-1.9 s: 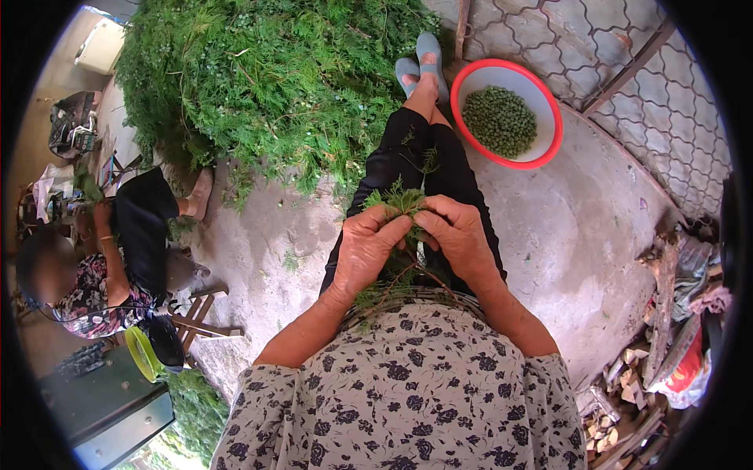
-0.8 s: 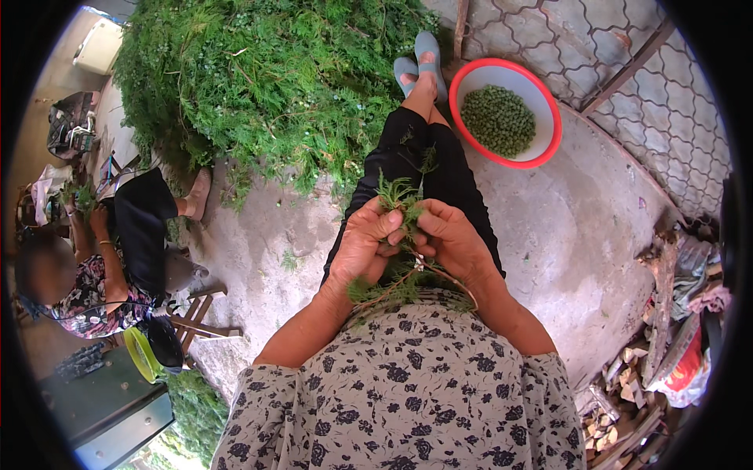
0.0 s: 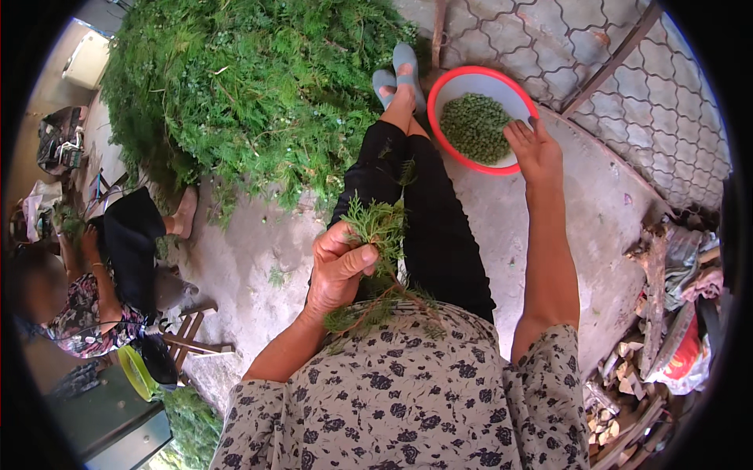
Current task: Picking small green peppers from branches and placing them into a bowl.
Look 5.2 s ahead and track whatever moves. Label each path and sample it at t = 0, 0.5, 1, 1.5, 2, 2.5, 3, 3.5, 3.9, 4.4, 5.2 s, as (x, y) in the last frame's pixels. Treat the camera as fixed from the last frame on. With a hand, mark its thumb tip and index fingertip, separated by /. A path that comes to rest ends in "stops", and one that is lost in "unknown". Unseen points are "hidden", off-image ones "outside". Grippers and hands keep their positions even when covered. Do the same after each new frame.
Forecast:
green cypress sprig with berries: (376, 256) (376, 228) (379, 216) (366, 221) (368, 224) (370, 226) (367, 226) (376, 224) (374, 219) (380, 222) (371, 223)
handful of small green berries: hidden hidden hidden hidden hidden (404, 225) (505, 125) hidden hidden hidden hidden
left hand: (374, 250)/(373, 238) (406, 291)/(407, 274) (379, 217)/(383, 214) (380, 212)/(374, 195) (381, 219)/(378, 207) (379, 226)/(381, 216) (367, 221)/(376, 222) (381, 223)/(384, 215) (371, 219)/(377, 215) (383, 230)/(391, 225) (375, 224)/(382, 220)
right hand: (539, 123)/(521, 118) (387, 224)/(385, 233) (389, 217)/(381, 216) (388, 225)/(391, 215) (397, 219)/(393, 207) (410, 216)/(401, 210) (517, 129)/(509, 124) (408, 211)/(405, 196) (414, 211)/(410, 201) (408, 199)/(410, 191) (412, 195)/(410, 193)

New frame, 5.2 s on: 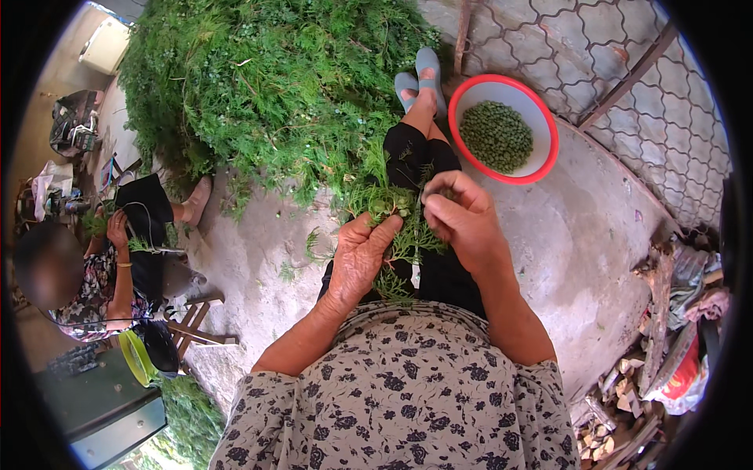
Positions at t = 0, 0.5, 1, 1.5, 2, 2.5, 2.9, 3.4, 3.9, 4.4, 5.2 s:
green cypress sprig with berries: (393, 221) (393, 216) (395, 222) (401, 222) (404, 226) (404, 223) (402, 222) (399, 222) (393, 220) (397, 219) (397, 199)
handful of small green berries: hidden hidden hidden hidden hidden hidden hidden (433, 244) (432, 226) (430, 205) hidden
right hand: (436, 195)/(434, 193) (427, 209)/(422, 210) (415, 221)/(417, 211) (442, 195)/(435, 192) (421, 224)/(419, 207) (429, 213)/(431, 200) (431, 206)/(424, 201) (429, 210)/(425, 204) (409, 217)/(415, 198) (438, 198)/(430, 195) (455, 194)/(451, 191)

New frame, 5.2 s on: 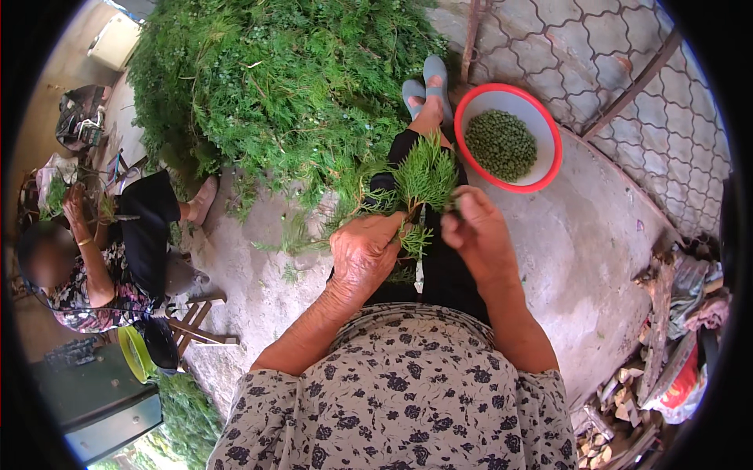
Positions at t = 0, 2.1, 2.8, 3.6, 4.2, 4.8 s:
left hand: (392, 228)/(401, 215) (269, 338)/(272, 336) (307, 234)/(302, 215) (290, 231)/(290, 212) (274, 242)/(275, 225) (273, 242)/(275, 227)
right hand: (460, 201)/(456, 197) (444, 219)/(436, 212) (410, 255)/(411, 244) (412, 259)/(409, 248) (414, 242)/(410, 235) (411, 244)/(409, 238)

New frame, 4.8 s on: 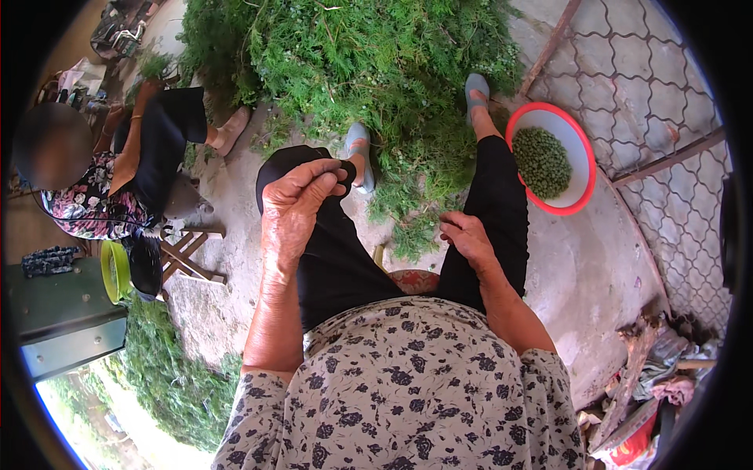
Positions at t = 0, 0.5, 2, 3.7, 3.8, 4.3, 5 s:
fan-shaped green cypress sprig: hidden hidden (452, 142) (419, 47) (399, 49) (413, 48) (414, 46)
left hand: (332, 176)/(336, 162) (318, 139)/(326, 129) (371, 52)/(378, 53) (421, 49)/(408, 43) (415, 55)/(404, 51) (419, 59)/(416, 68) (422, 64)/(418, 60)
right hand: (444, 226)/(442, 220) (470, 209)/(463, 201) (439, 158)/(435, 164) (433, 115)/(432, 82) (426, 115)/(427, 83) (446, 82)/(439, 70) (445, 82)/(446, 77)

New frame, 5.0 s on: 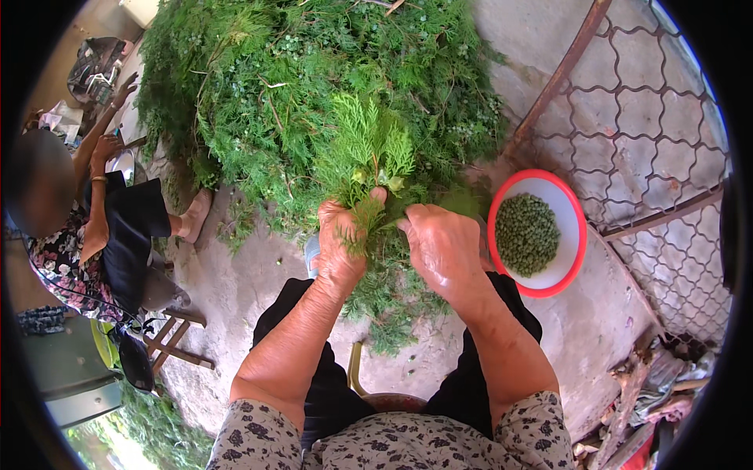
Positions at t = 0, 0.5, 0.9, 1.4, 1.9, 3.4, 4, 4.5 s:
fan-shaped green cypress sprig: (369, 170) (385, 175) (386, 177) (401, 187) (410, 202) (388, 188) (359, 204) (376, 199)
left hand: (381, 202)/(376, 189) (396, 195)/(395, 189) (391, 192)/(389, 202) (400, 205)/(404, 203) (407, 210)/(407, 215) (398, 209)/(399, 203) (321, 184)/(348, 176) (346, 198)/(369, 194)
right hand: (411, 223)/(412, 215) (407, 195)/(421, 183) (445, 177)/(437, 171) (416, 198)/(424, 183) (411, 199)/(414, 186) (421, 204)/(422, 191) (566, 200)/(567, 184) (452, 203)/(441, 187)

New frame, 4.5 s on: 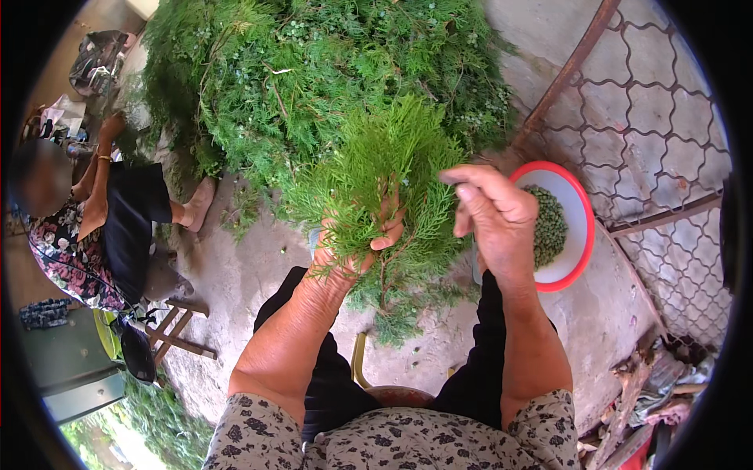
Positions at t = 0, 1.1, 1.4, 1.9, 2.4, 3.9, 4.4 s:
fan-shaped green cypress sprig: (384, 186) (172, 365) hidden hidden hidden hidden hidden
left hand: (353, 184)/(376, 180) (167, 367)/(169, 369) (232, 353)/(231, 352) (294, 260)/(288, 252) (294, 252)/(293, 245) (434, 247)/(442, 243) (395, 214)/(401, 208)
right hand: (462, 190)/(452, 174) (476, 186)/(470, 180) (451, 193)/(444, 188) (424, 250)/(425, 250) (417, 252)/(426, 255) (472, 205)/(435, 210) (518, 242)/(518, 235)

